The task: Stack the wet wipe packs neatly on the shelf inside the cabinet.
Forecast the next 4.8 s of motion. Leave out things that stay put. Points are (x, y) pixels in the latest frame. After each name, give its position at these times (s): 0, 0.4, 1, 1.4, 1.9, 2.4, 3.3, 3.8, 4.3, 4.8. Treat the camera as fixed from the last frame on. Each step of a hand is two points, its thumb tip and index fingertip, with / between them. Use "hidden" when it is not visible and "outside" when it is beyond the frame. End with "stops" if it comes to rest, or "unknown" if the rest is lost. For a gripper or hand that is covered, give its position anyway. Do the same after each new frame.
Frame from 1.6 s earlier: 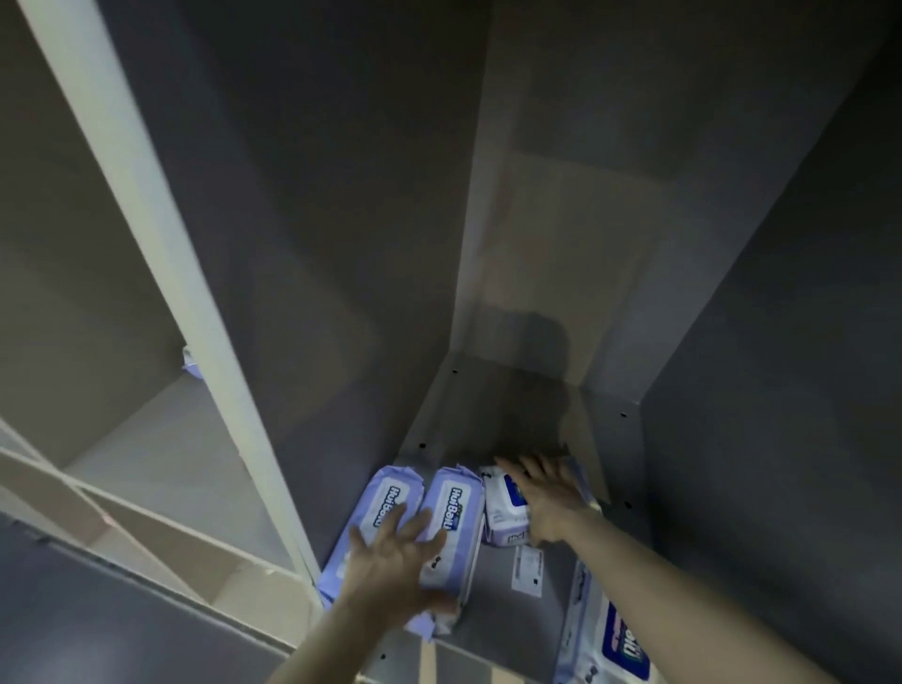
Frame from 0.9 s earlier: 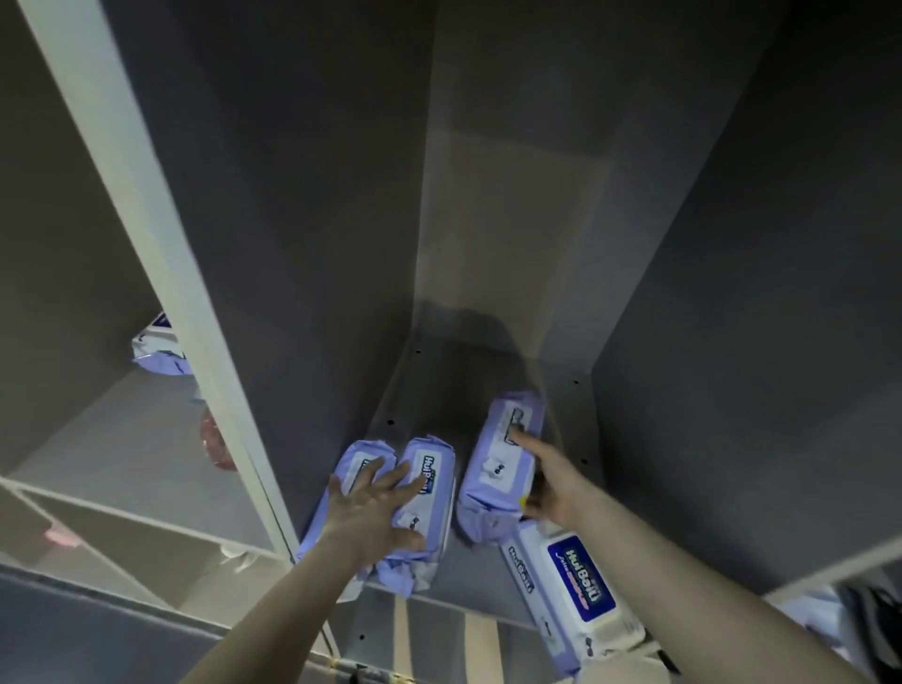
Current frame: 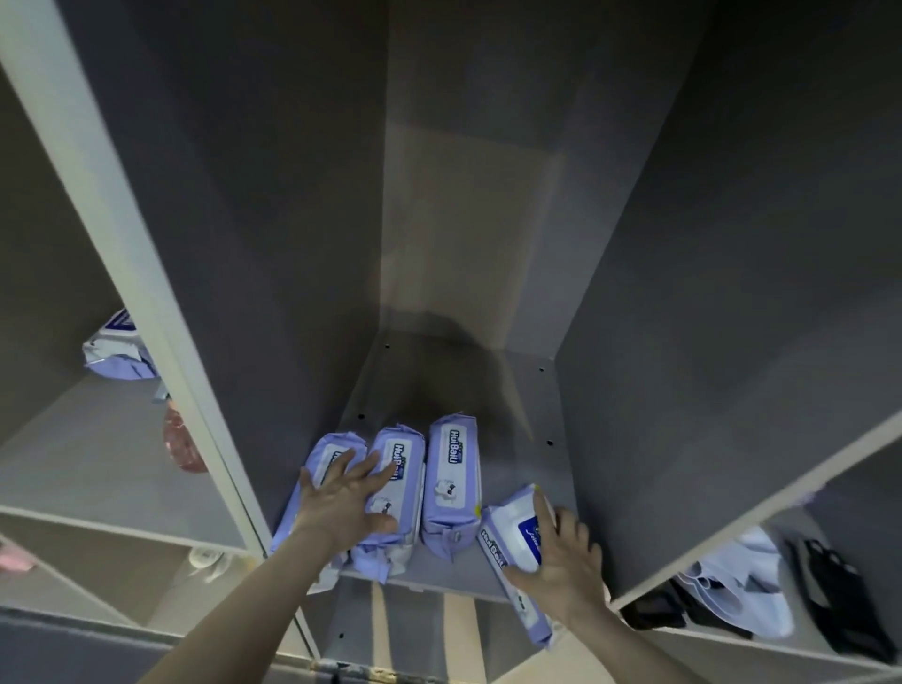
purple wet wipe pack: (527, 557) (527, 556) (504, 513) (508, 502) stops
purple wet wipe pack: (120, 347) (120, 347) (120, 347) (120, 347) (120, 347) (120, 347) (133, 335) (54, 436) outside (77, 608)
left hand: (395, 516)/(392, 459) (430, 582)/(454, 507) (444, 519)/(458, 474) (255, 547)/(264, 513) (0, 562)/(5, 532) outside unknown
right hand: (500, 568)/(538, 487) (509, 562)/(546, 497) (508, 503)/(510, 493) (282, 631)/(309, 538) (123, 677)/(89, 611) outside (132, 345)/(154, 333) (41, 412)/(76, 411) outside (91, 633)/(217, 524)

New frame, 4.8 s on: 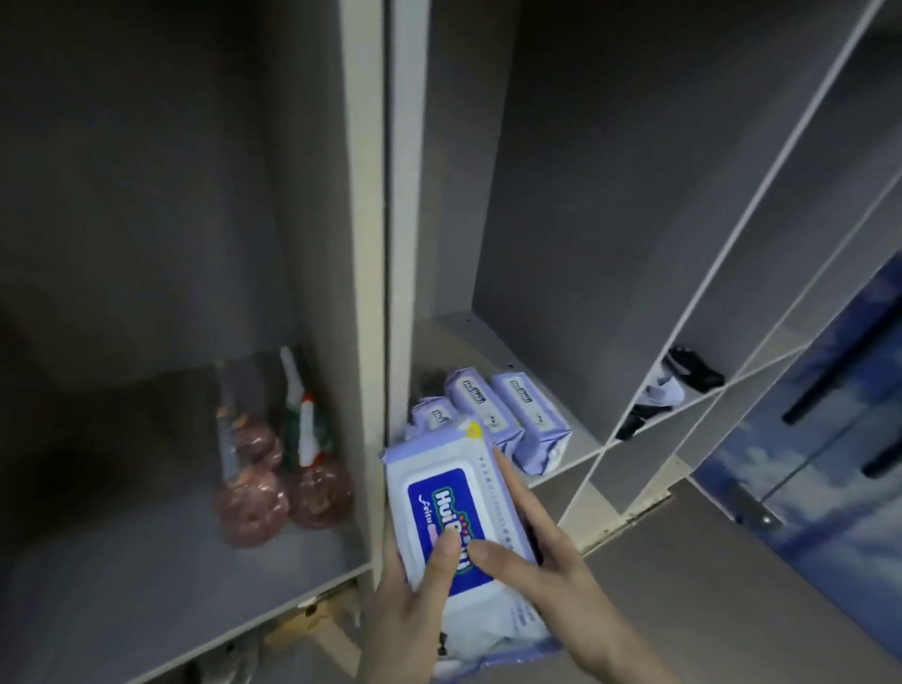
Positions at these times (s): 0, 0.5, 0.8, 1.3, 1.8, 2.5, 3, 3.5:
purple wet wipe pack: (462, 543) (615, 398) (535, 395) (442, 413) (445, 411) (484, 392) hidden hidden
left hand: (459, 535)/(424, 490) (470, 458)/(443, 478) (444, 406)/(426, 392) (428, 356)/(433, 381) (468, 362)/(438, 357) (627, 386)/(616, 365) (754, 380)/(740, 364) (671, 336)/(674, 322)
right hand: (469, 559)/(483, 457) (597, 399)/(609, 355) (516, 398)/(517, 351) (437, 431)/(424, 387) (458, 414)/(445, 375) (678, 375)/(679, 325) (840, 393)/(832, 348) (711, 353)/(693, 323)

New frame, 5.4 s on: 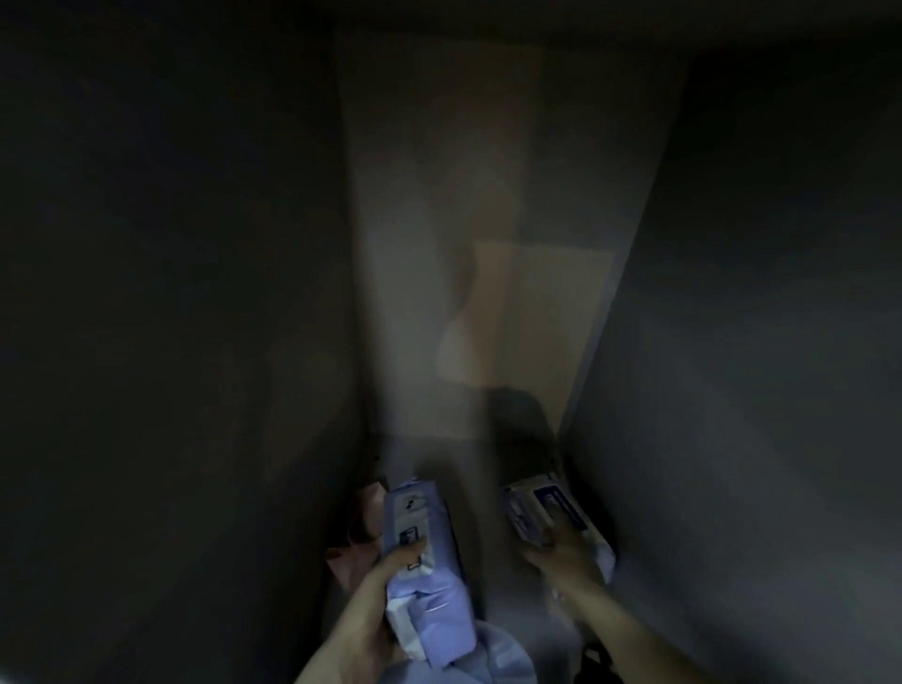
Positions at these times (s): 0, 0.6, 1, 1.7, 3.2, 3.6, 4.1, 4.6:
purple wet wipe pack: hidden hidden (418, 607) outside outside outside outside outside
purple wet wipe pack: (558, 522) (530, 561) (503, 599) outside outside (18, 616) (20, 639) outside

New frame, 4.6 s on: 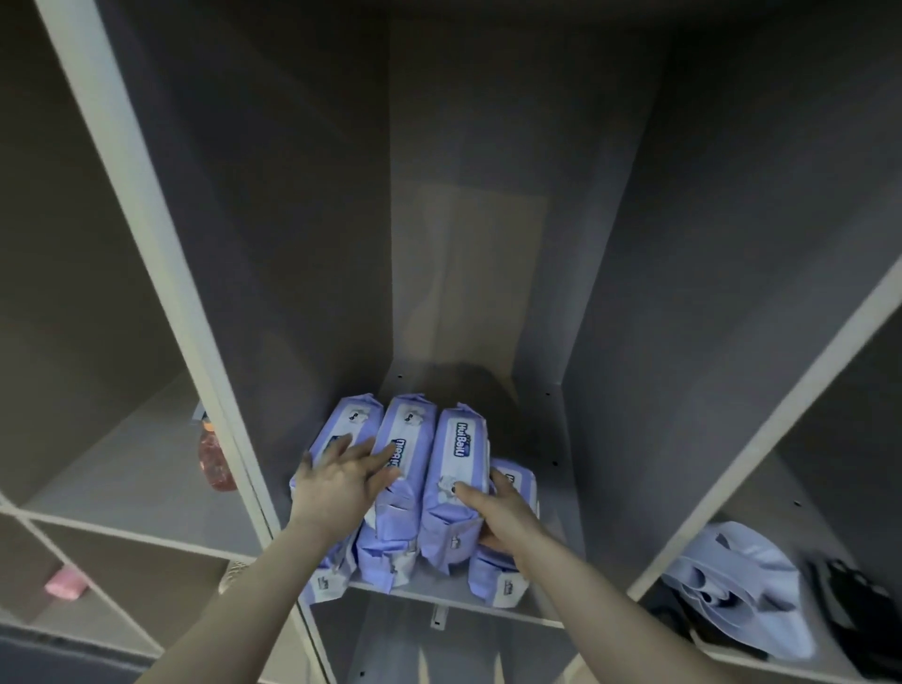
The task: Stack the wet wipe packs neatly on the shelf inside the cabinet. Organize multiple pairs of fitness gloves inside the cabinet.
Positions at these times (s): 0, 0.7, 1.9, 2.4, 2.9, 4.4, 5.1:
grey and black fitness glove pair: (671, 626) (671, 626) (657, 599) (677, 567) outside outside outside
left hand: (394, 467)/(392, 439) (541, 658)/(572, 608) (687, 637)/(662, 597) (695, 584)/(676, 562) outside outside outside
right hand: (451, 484)/(462, 467) outside/(607, 629) outside (844, 657)/(819, 625) outside/(849, 472) outside outside

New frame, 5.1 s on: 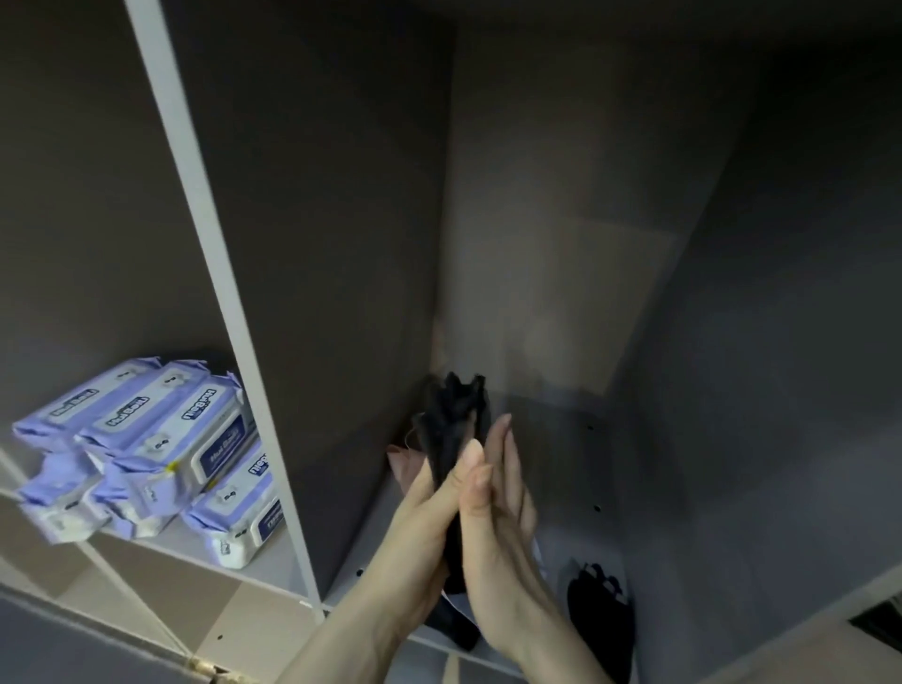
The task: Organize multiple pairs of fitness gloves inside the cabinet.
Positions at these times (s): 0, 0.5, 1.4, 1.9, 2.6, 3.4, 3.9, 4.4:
grey and black fitness glove pair: (455, 451) (442, 513) (386, 560) (379, 555) stops
black and grey fitness glove pair: (451, 623) (451, 623) (451, 623) (451, 623) (451, 623) (460, 589) (486, 530) (477, 536)
light blue resistance band: hidden hidden (471, 546) (480, 536) (489, 512) (489, 493) (501, 495) (501, 495)
left hand: (490, 444)/(490, 423) (430, 461)/(447, 474) (359, 588)/(365, 535) (391, 658)/(379, 610) (441, 491)/(443, 489) (434, 683)/(462, 636) (470, 552)/(475, 531) (478, 533)/(483, 507)
right hand: (505, 484)/(500, 404) (452, 469)/(438, 471) (500, 550)/(500, 510) (526, 516)/(528, 483) (552, 504)/(536, 491) (514, 526)/(516, 479) (526, 507)/(471, 538) (458, 542)/(475, 478)

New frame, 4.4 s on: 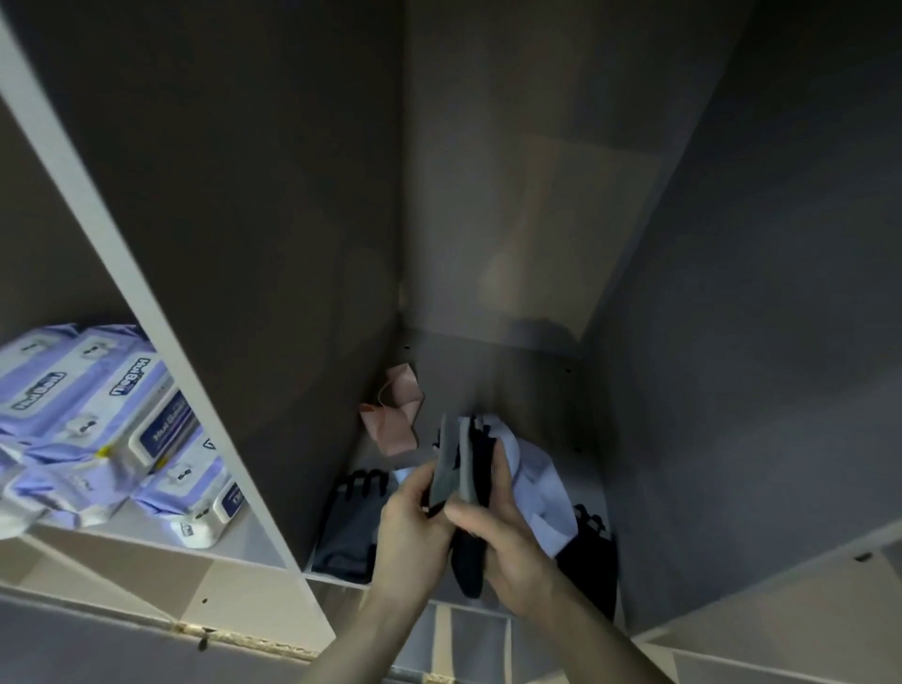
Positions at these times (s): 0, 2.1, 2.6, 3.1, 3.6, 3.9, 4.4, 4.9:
black and grey fitness glove pair: (464, 496) (437, 561) (425, 537) (430, 526) (430, 520) (431, 526) stops
black and grey fitness glove pair: (589, 560) (589, 560) (589, 560) (589, 560) (589, 560) (589, 560) (547, 517) (508, 477)
light blue resistance band: (528, 479) (528, 479) (481, 449) (499, 418) (539, 408) (555, 434) stops
left hand: (466, 495)/(469, 467) (416, 566)/(404, 544) (410, 562)/(421, 525) (439, 609)/(432, 570) (437, 559)/(427, 566) (441, 553)/(432, 552) (495, 512)/(501, 548) (501, 467)/(523, 468)
right hand: (447, 511)/(458, 436) (448, 547)/(442, 537) (490, 498)/(460, 473) (505, 463)/(493, 438) (549, 460)/(560, 441) (534, 668)/(559, 576) (552, 532)/(548, 522) (478, 520)/(492, 469)

